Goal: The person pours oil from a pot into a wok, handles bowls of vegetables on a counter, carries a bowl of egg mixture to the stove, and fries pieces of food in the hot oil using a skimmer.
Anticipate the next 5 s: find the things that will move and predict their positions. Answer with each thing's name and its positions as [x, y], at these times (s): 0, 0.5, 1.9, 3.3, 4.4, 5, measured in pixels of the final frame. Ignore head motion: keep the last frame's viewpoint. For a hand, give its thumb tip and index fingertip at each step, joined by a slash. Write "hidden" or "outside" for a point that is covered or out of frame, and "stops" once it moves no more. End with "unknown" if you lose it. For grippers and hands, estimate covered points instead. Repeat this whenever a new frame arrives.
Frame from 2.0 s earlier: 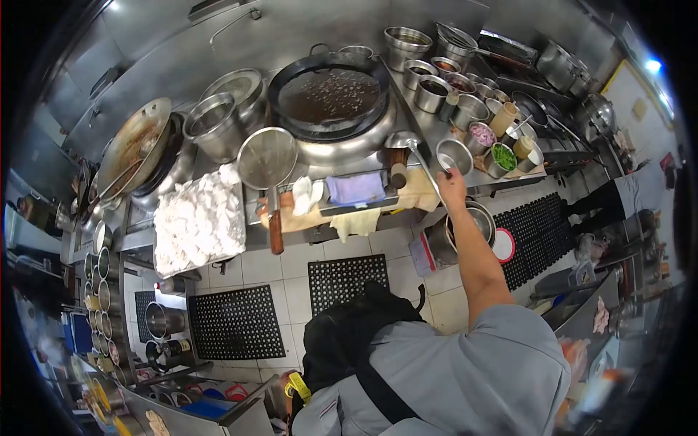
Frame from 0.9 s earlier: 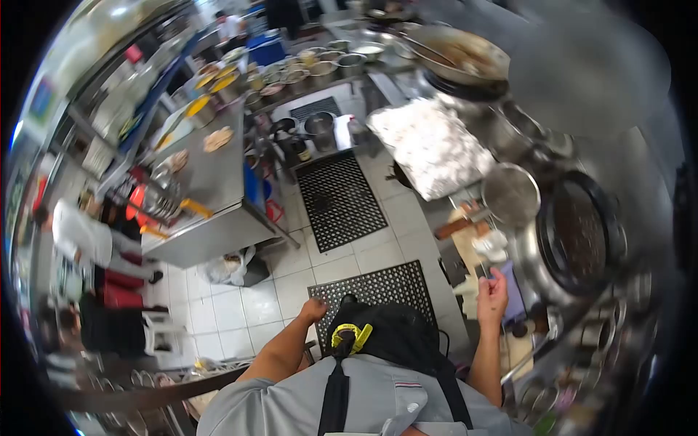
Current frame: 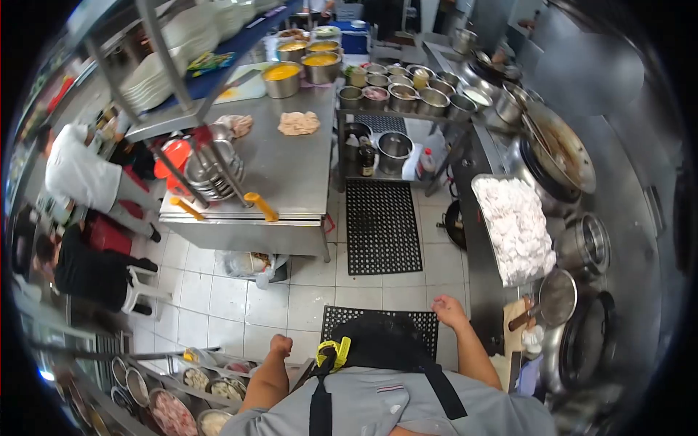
steel pot of egg mixture: [281, 77] [281, 77] [281, 77] [285, 90] [403, 209] [523, 369]
left hand: [290, 340]/[291, 343] [310, 316]/[309, 316] [294, 71]/[295, 78] [277, 100]/[276, 101] [375, 209]/[378, 206] [513, 362]/[516, 354]
right hand: [433, 305]/[436, 300] [429, 236]/[429, 234] [433, 138]/[435, 141] [436, 170]/[436, 172] [422, 382]/[420, 383] outside

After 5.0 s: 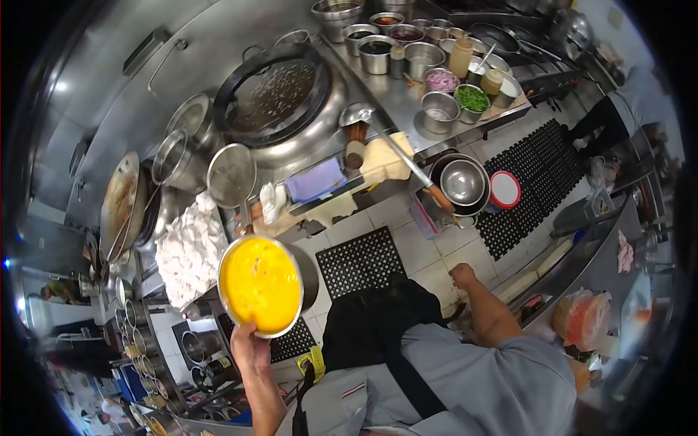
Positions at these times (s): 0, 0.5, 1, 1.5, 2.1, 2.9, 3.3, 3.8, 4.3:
steel pot of egg mixture: [264, 286] [365, 110] [392, 77] [399, 79] stops
pale yellow cloth: [332, 210] [332, 210] [332, 210] [332, 210] [332, 210] [332, 210] [332, 210] [328, 227] [327, 217]
left hand: [252, 324]/[252, 306] [338, 133]/[341, 130] [374, 87]/[371, 88] [381, 88]/[378, 90] [375, 93]/[368, 91] [279, 263]/[273, 257] [256, 306]/[249, 300] [296, 261]/[290, 253] [327, 226]/[325, 217]
right hand: [448, 273]/[450, 275] [484, 299]/[482, 301] [466, 310]/[462, 312] [468, 305]/[467, 306] [474, 277]/[471, 279] [406, 225]/[407, 226] [345, 204]/[352, 199] [317, 224]/[314, 234] [328, 210]/[329, 221]

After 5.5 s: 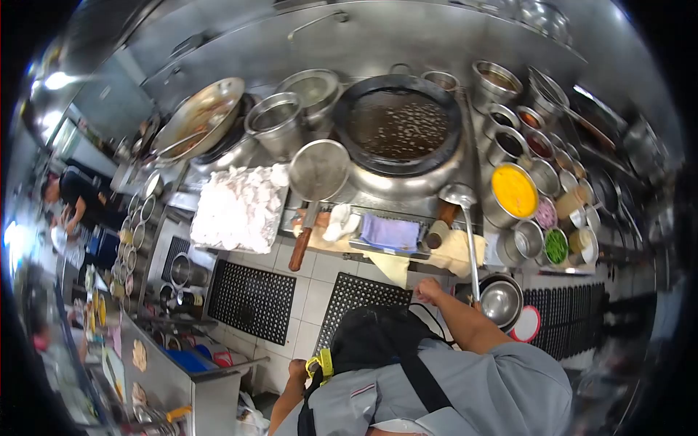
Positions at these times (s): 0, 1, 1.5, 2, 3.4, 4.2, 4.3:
left hand: [308, 361]/[307, 361] [307, 349]/[307, 348] [263, 318]/[266, 317] [266, 320]/[269, 320] [255, 274]/[256, 275] [257, 243]/[256, 242] [252, 237]/[252, 237]
right hand: [417, 287]/[415, 290] [362, 160]/[367, 153] [364, 154]/[370, 153] [324, 197]/[330, 188] [426, 333]/[425, 335] [427, 318]/[426, 320] [426, 320]/[426, 322]

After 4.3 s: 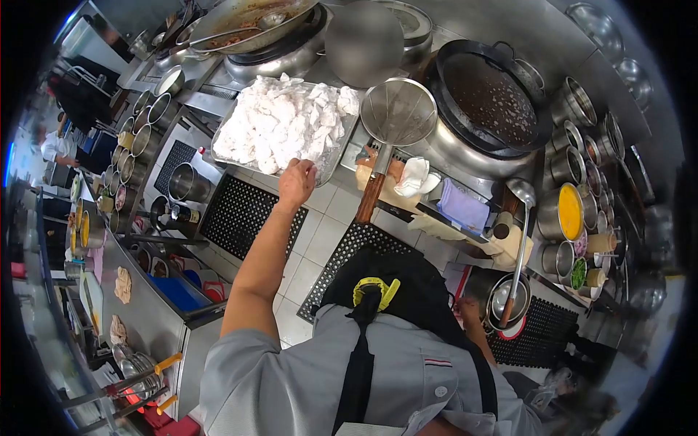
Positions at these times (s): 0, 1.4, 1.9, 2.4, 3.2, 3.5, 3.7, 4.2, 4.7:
flour-coated piece of food: [304, 163] [486, 79] [477, 93] stops
left hand: [313, 169]/[311, 168] [511, 64]/[506, 60] outside [286, 76]/[284, 73] [301, 112]/[284, 85] [299, 101]/[294, 83] [293, 104]/[290, 89] [292, 105]/[291, 96] [296, 111]/[294, 94]
right hand: [459, 300]/[457, 301] [462, 328]/[459, 328] [467, 338]/[463, 337] [450, 337]/[455, 330] [457, 340]/[458, 338] [463, 330]/[463, 331] [466, 325]/[465, 328] [468, 316]/[467, 318] [461, 323]/[460, 319]

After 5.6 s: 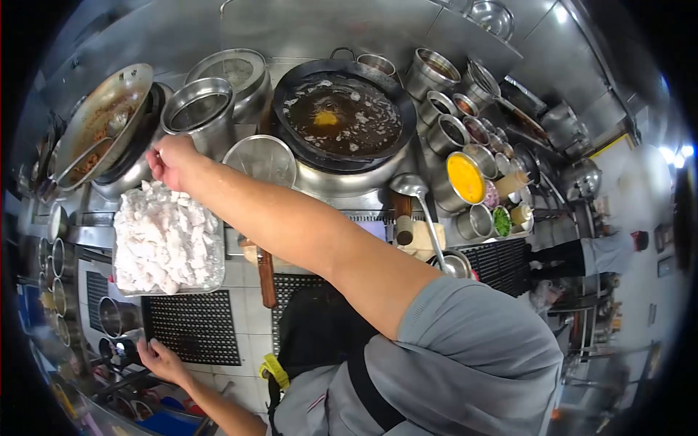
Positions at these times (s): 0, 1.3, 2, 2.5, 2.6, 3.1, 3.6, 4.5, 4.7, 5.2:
small metal mesh skimmer: [197, 106] [342, 102] [328, 112] [325, 109] [325, 109] [327, 111] [282, 113] [256, 175] stops
flour-coated piece of food: [326, 118] [326, 118] [311, 125] [309, 129] [309, 128] [310, 128] [261, 136] [240, 192] stops
left hand: [151, 342]/[142, 339] [262, 373]/[259, 371] [256, 365]/[253, 362] [256, 362]/[253, 360] [257, 363]/[254, 360] [257, 364]/[253, 361] [261, 372]/[257, 369] [283, 425]/[280, 423] [266, 433]/[265, 431] outside
right hand: [156, 147]/[156, 144] [398, 158]/[391, 147] [397, 167]/[388, 158] [408, 175]/[395, 161] unknown

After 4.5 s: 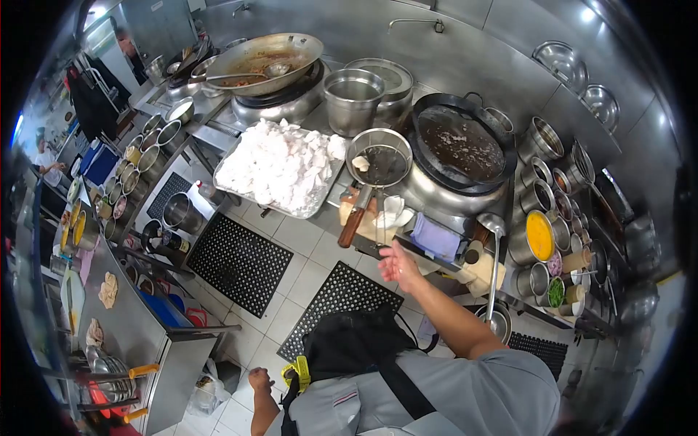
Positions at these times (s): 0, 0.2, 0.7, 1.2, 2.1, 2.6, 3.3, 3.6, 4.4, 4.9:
left hand: [264, 370]/[263, 367] [242, 369]/[243, 367] [269, 417]/[270, 416] [287, 421]/[289, 420] [313, 426]/[320, 427] [326, 411]/[334, 408] outside outside outside outside
right hand: [394, 243]/[381, 254] [374, 296]/[375, 303] [304, 301]/[307, 304] [238, 304]/[241, 305] [211, 344]/[213, 342] [213, 427]/[216, 424] outside outside outside [202, 420]/[204, 418]

